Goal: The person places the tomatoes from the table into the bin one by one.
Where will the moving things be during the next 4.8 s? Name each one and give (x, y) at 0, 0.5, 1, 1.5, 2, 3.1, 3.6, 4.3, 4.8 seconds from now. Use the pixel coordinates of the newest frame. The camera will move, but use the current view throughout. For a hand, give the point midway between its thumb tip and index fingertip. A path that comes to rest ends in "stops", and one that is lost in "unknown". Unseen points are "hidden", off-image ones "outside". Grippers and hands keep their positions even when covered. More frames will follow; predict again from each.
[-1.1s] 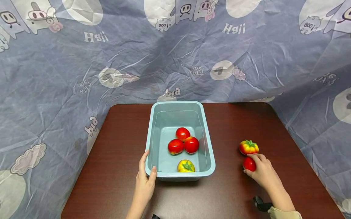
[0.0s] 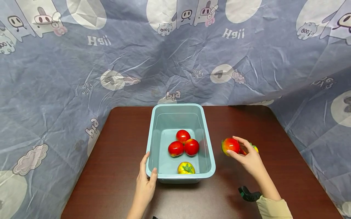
red and yellow tomato: (231, 147) (223, 137) (207, 135) (194, 142) (190, 150) (193, 160) stops
right hand: (235, 144) (230, 134) (212, 132) (195, 141) (189, 151) (190, 153) (197, 148) (227, 138) (242, 142)

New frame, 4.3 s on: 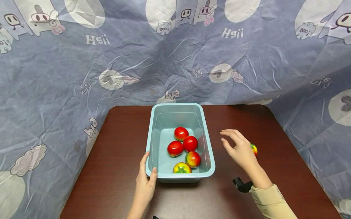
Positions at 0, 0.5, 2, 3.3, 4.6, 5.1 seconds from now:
red and yellow tomato: (252, 150) (252, 150) (245, 149) (234, 132) (189, 142) (181, 150)
right hand: (226, 137) (241, 141) (247, 150) (237, 131) (190, 144) (182, 152)

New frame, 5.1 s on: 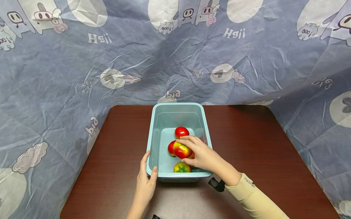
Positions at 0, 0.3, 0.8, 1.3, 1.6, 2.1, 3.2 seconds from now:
red and yellow tomato: (183, 149) (181, 152) (178, 153) (167, 165) stops
right hand: (183, 151) (181, 153) (179, 156) (179, 155) (180, 154) (180, 151) (185, 143)

